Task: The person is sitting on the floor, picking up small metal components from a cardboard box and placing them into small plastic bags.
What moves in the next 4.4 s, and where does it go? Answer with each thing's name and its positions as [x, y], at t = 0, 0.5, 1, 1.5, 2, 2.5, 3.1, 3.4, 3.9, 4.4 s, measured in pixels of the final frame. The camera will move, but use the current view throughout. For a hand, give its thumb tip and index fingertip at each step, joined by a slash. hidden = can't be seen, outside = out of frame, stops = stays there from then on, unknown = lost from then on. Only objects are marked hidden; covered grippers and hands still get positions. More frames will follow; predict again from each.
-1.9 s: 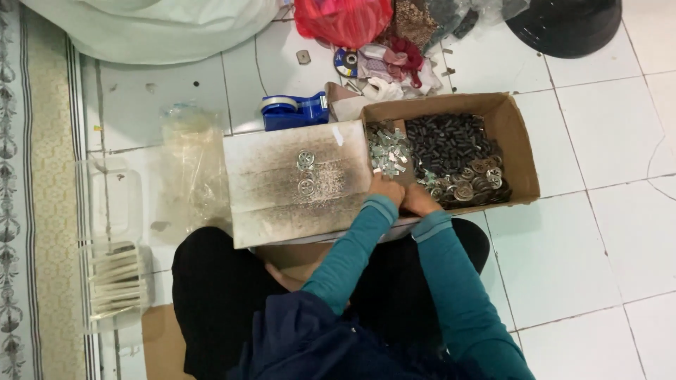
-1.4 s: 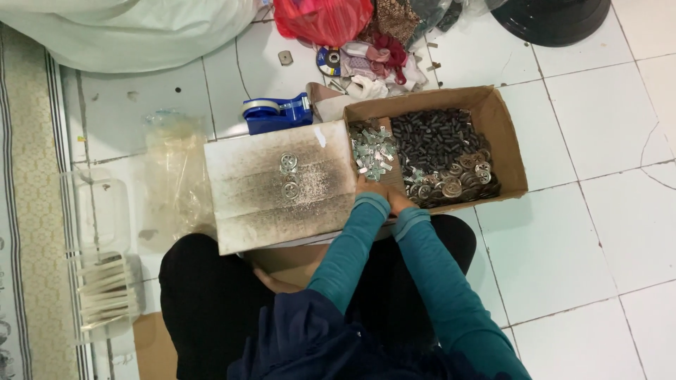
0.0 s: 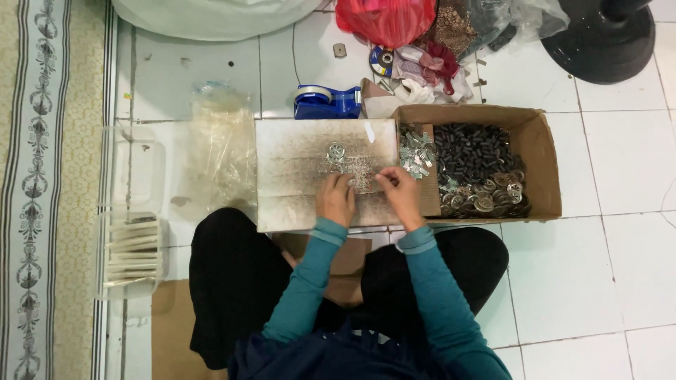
round silver metal buckle: hidden hidden hidden [384, 154] [337, 152] stops
left hand: [353, 189]/[353, 178] [410, 190]/[408, 194] [406, 180]/[406, 183] [380, 153]/[389, 145] [334, 160]/[338, 148] [402, 185]/[409, 178] [403, 205]/[403, 210] [403, 204]/[403, 211] [424, 213]/[420, 211] [378, 180]/[378, 169]
right hand: [376, 179]/[380, 175] [415, 173]/[415, 170] [419, 172]/[414, 167] [385, 154]/[385, 150] [341, 153]/[345, 148] [420, 166]/[422, 162] [404, 202]/[406, 199] [420, 204]/[419, 199] [437, 208]/[439, 205] [381, 177]/[385, 170]

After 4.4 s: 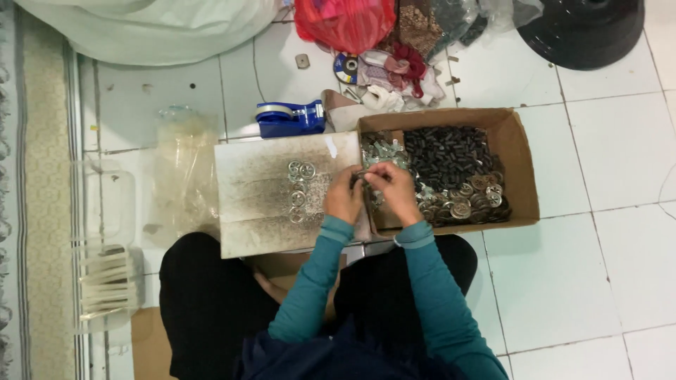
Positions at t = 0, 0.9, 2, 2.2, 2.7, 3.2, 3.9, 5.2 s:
round silver metal buckle: [360, 175] [304, 178] stops
round silver metal buckle: hidden hidden [418, 197] [411, 193] [409, 193] [409, 192] [405, 197] [306, 188]
left hand: [359, 182]/[358, 171] [411, 201]/[421, 192] [407, 197]/[409, 194] [409, 197]/[409, 193] [414, 194]/[407, 187] [409, 195]/[409, 187] [402, 194]/[405, 183] [382, 187]/[392, 180]
right hand: [364, 178]/[368, 171] [428, 178]/[431, 174] [426, 195]/[423, 190] [416, 196]/[418, 186] [414, 205]/[416, 185] [417, 202]/[418, 184] [417, 201]/[418, 186] [404, 175]/[406, 169]

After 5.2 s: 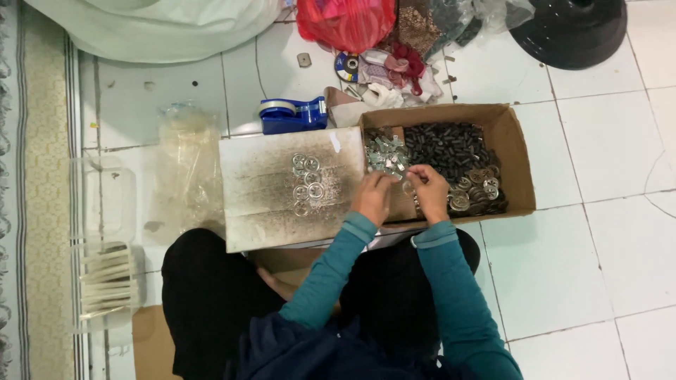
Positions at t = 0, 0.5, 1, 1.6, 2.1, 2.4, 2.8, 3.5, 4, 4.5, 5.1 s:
round silver metal buckle: [408, 187] [406, 186] [387, 178] [315, 203] [321, 200] stops
left hand: [388, 187]/[398, 180] [395, 208]/[394, 203] [381, 185]/[390, 171] [311, 209]/[314, 201] [434, 204]/[437, 199] [424, 208]/[425, 203] [426, 204]/[430, 194] [304, 231]/[310, 217] [213, 209]/[219, 199] [189, 198]/[173, 190] [188, 195]/[185, 194]
right hand: [408, 176]/[410, 170] [406, 193]/[410, 183] [387, 179]/[388, 172] [319, 199]/[321, 186] [444, 187]/[443, 184] [438, 194]/[439, 189] [438, 183]/[440, 182] [323, 203]/[326, 197] [235, 201]/[232, 197] [215, 202]/[213, 205] [211, 198]/[199, 188]

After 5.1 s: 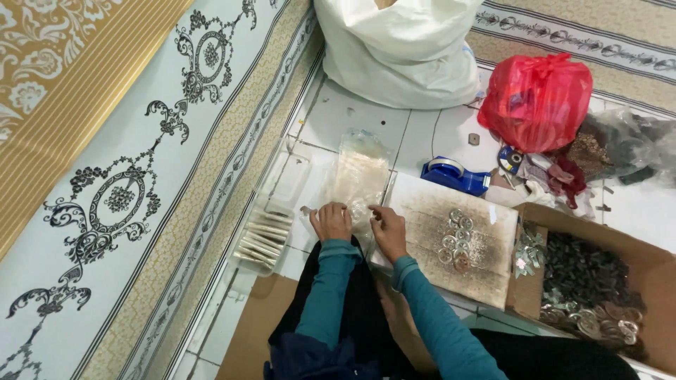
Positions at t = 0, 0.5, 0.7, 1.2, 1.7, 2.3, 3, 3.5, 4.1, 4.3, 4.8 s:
small clear plastic bag: [359, 214] [394, 245] [416, 260] [418, 254] [433, 263] [438, 277] [447, 270] [463, 271] [453, 248] [455, 248] [458, 254]
round silver metal buckle: [462, 261] [462, 261] [462, 261] [462, 261] [462, 261] [462, 261] [456, 267] [474, 271] hidden hidden hidden
left hand: [346, 208]/[344, 207] [383, 250]/[383, 249] [406, 255]/[405, 254] [401, 244]/[398, 242] [439, 240]/[432, 231] [436, 297]/[443, 264] [432, 271]/[441, 256] [442, 269]/[452, 255] [437, 249]/[456, 241] [437, 249]/[457, 235] [441, 253]/[463, 240]
right hand: [371, 220]/[368, 208] [409, 265]/[412, 228] [428, 279]/[431, 245] [439, 264]/[435, 257] [441, 274]/[439, 278] [433, 281]/[442, 295] [453, 270]/[466, 267] [486, 271]/[484, 268] [486, 244]/[484, 236] [452, 260]/[452, 246] [448, 267]/[452, 255]

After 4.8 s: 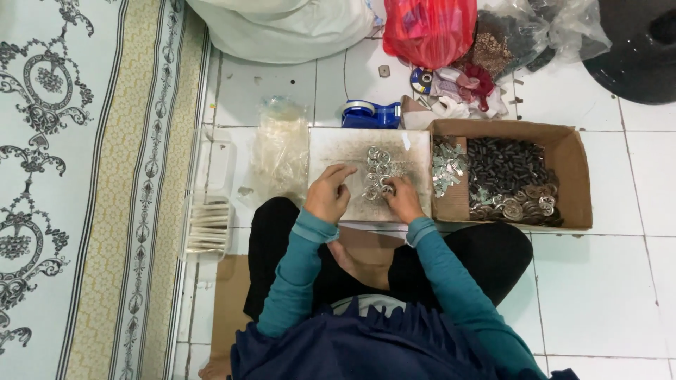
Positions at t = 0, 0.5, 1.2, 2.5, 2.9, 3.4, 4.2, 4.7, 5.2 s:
round silver metal buckle: [371, 193] [371, 194] [371, 194] [354, 186] hidden hidden hidden hidden hidden
left hand: [340, 187]/[356, 168] [348, 185]/[365, 166] [339, 195]/[354, 176] [344, 187]/[359, 168] [329, 187]/[347, 163] [338, 189]/[354, 164] [332, 180]/[348, 154] [340, 180]/[355, 159] [353, 179]/[368, 159]
right hand: [383, 196]/[385, 184] [376, 179]/[375, 173] [365, 214]/[362, 197] [367, 184]/[357, 183] [388, 178]/[392, 167] [394, 182]/[395, 177] [389, 161]/[386, 152] [389, 181]/[386, 165] [400, 163]/[400, 160]

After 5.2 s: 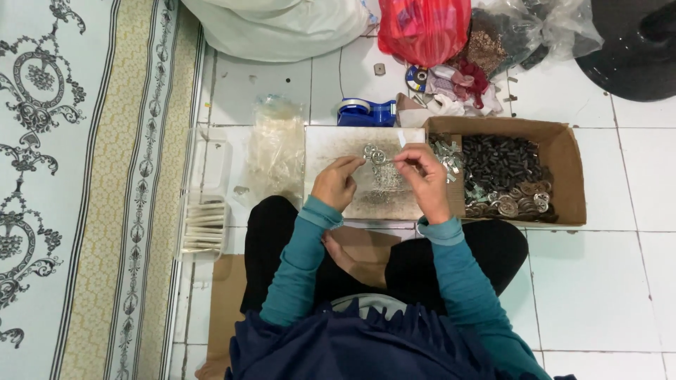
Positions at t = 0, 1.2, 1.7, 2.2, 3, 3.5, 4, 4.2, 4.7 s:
small clear plastic bag: [362, 176] [354, 176] [354, 173] [341, 176] [360, 180] [344, 170] [354, 180] [354, 175] [357, 174]
round silver metal buckle: [379, 156] [382, 165] [351, 181] hidden hidden hidden hidden hidden hidden
left hand: [349, 179]/[364, 159] [338, 182]/[353, 158] [338, 178]/[352, 155] [327, 183]/[338, 157] [345, 182]/[359, 161] [325, 176]/[340, 149] [339, 182]/[351, 160] [338, 179]/[352, 154] [341, 175]/[357, 154]
right hand: [396, 163]/[396, 159] [389, 166]/[389, 162] [371, 146]/[372, 139] [376, 168]/[358, 154] [402, 169]/[393, 163] [383, 168]/[376, 160] [373, 192]/[371, 176] [383, 185]/[382, 184] [375, 157]/[376, 148]

